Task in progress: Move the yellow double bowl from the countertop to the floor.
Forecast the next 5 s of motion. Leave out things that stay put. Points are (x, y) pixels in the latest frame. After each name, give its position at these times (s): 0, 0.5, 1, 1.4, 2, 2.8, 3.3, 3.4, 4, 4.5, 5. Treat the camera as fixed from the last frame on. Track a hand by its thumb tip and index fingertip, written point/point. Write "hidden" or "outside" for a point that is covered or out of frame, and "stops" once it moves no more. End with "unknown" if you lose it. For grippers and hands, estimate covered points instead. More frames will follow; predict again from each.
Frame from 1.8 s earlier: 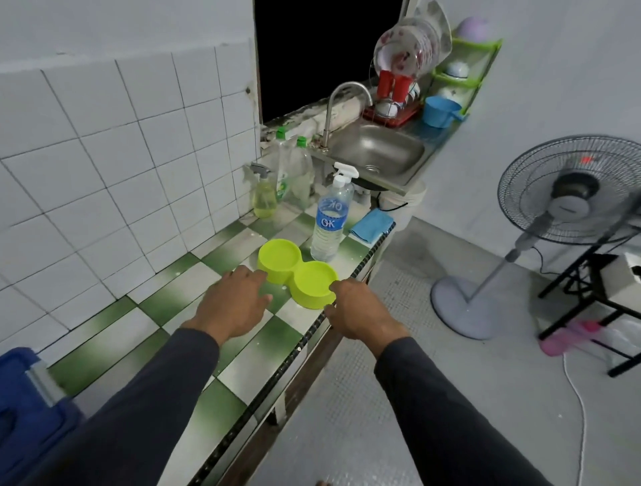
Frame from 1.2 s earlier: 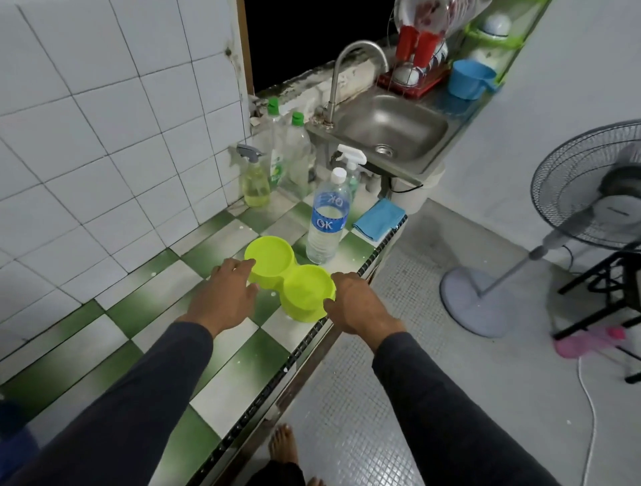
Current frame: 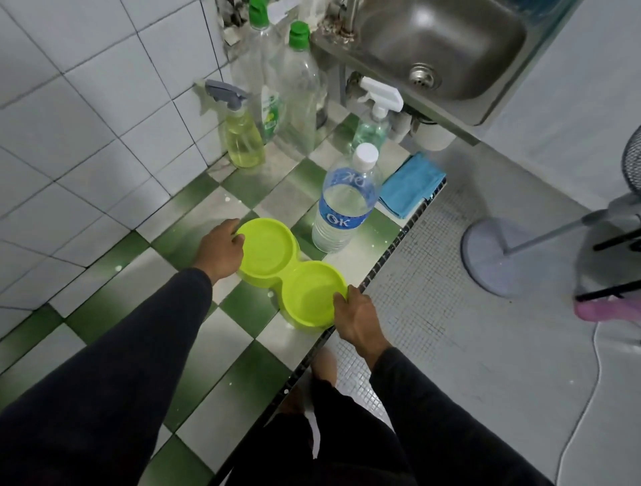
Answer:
yellow-green double pet bowl: (289, 273) (288, 272) (290, 274) (284, 276) (268, 272) (221, 250) (122, 249) (81, 257) outside hidden hidden
left hand: (240, 237)/(237, 225) (234, 234)/(240, 225) (234, 231)/(241, 234) (221, 227)/(235, 229) (176, 251)/(194, 254) (92, 262)/(106, 260) outside outside unknown
right hand: (338, 294)/(344, 299) (344, 295)/(345, 290) (351, 293)/(349, 293) (350, 281)/(346, 283) (346, 253)/(342, 239) (309, 191)/(296, 189) (210, 143)/(197, 150) (172, 137)/(160, 147) outside unknown

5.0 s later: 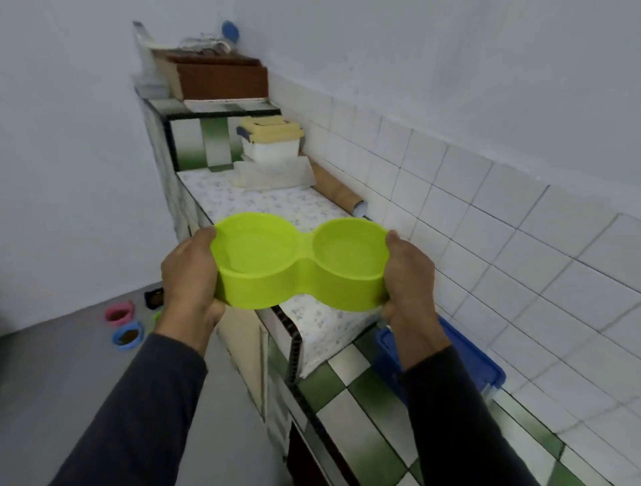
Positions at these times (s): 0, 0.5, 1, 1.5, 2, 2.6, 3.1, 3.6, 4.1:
yellow-green double pet bowl: (304, 259) (186, 228) (120, 218) (57, 216) (1, 206) outside outside outside (10, 260)
left hand: (216, 226)/(218, 227) (83, 217)/(96, 222) (18, 216)/(25, 223) outside outside outside outside outside outside
right hand: (390, 228)/(382, 241) (258, 193)/(250, 201) (184, 186)/(177, 190) (118, 184)/(110, 185) (66, 181)/(56, 181) (37, 168)/(29, 168) (17, 176)/(8, 176) (18, 198)/(12, 200) (35, 234)/(29, 237)

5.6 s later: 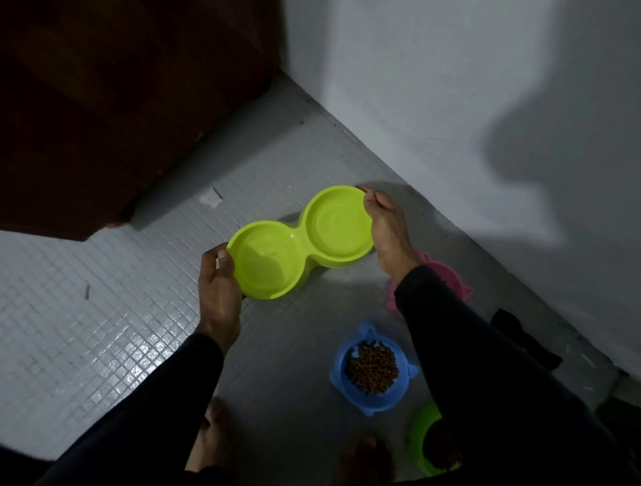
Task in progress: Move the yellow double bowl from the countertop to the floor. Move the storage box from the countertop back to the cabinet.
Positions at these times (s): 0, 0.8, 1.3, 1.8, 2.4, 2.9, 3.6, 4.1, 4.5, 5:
yellow-green double pet bowl: (302, 243) (298, 249) (297, 250) (298, 251) (300, 263) stops
left hand: (221, 249)/(234, 245) (238, 272)/(242, 267) (241, 278)/(245, 275) (245, 280)/(248, 273) (255, 270)/(245, 266) (280, 268)/(261, 248) unknown
right hand: (366, 197)/(356, 190) (351, 203)/(347, 191) (351, 206)/(345, 193) (349, 208)/(345, 192) (358, 228)/(367, 218) (394, 279)/(394, 269) unknown

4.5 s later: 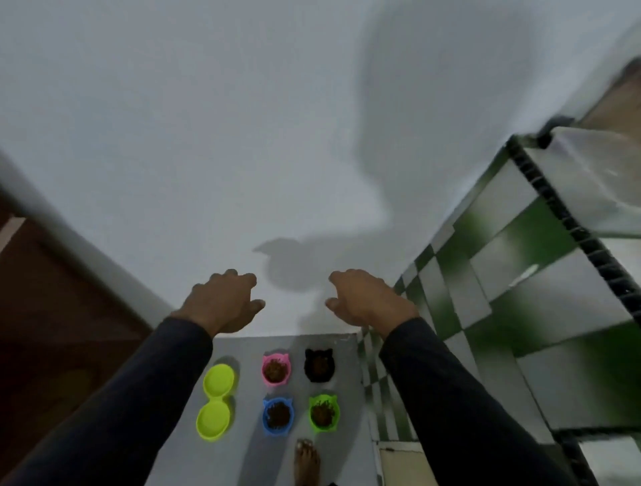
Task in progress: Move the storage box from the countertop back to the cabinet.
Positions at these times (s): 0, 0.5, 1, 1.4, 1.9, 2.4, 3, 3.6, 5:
left hand: (263, 298)/(251, 281) (334, 322)/(332, 289) (485, 477)/(473, 427) outside unknown
right hand: (328, 297)/(333, 280) (393, 365)/(407, 354) outside outside unknown

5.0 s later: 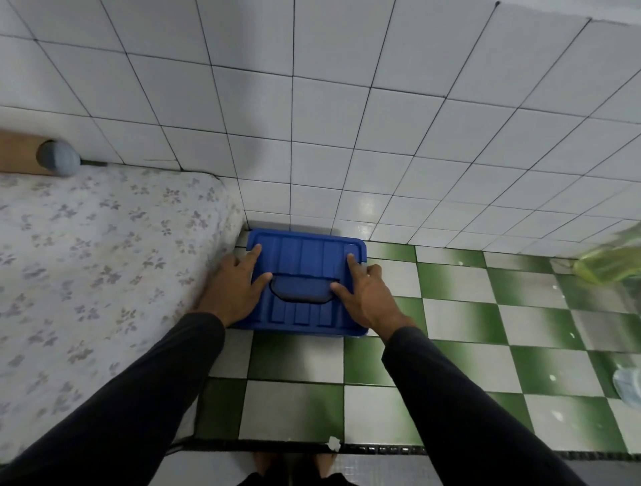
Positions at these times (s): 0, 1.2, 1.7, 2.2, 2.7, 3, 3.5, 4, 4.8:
blue storage box with handle: (301, 283) (304, 282) (300, 288) (297, 328) (313, 442) outside outside outside (297, 482)
left hand: (269, 272)/(254, 242) (278, 271)/(260, 239) (271, 275)/(251, 240) (265, 311)/(245, 269) (274, 423)/(244, 369) outside/(242, 461) outside outside (281, 469)/(267, 441)
right hand: (334, 284)/(352, 253) (331, 276)/(356, 245) (330, 281)/(358, 248) (331, 320)/(366, 281) (354, 424)/(389, 368) outside/(407, 454) outside outside (317, 469)/(334, 440)

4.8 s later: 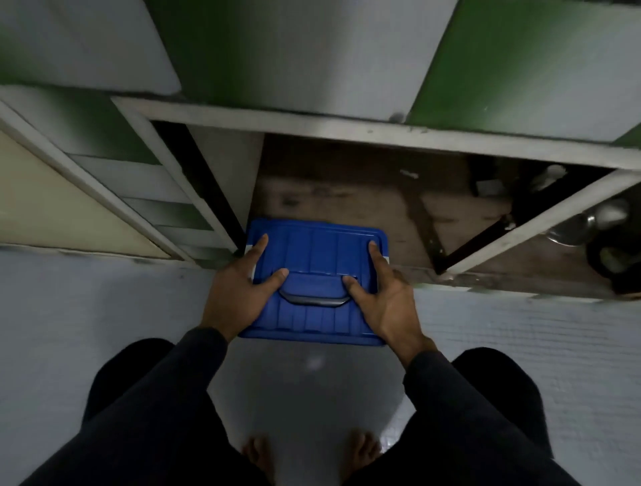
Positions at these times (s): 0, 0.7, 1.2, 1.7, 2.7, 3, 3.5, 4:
blue storage box with handle: (314, 283) (317, 244) (320, 220) (321, 210) (324, 209) (331, 204) stops
left hand: (285, 268)/(262, 231) (296, 236)/(278, 208) (299, 214)/(282, 191) (301, 199)/(285, 179) (304, 209)/(289, 188) (302, 238)/(290, 218) (297, 296)/(285, 272) (315, 359)/(289, 305)
right hand: (348, 276)/(376, 239) (343, 242)/(367, 218) (340, 216)/(364, 197) (343, 203)/(365, 185) (344, 212)/(362, 195) (343, 240)/(360, 220) (369, 305)/(377, 285) (486, 401)/(472, 345)

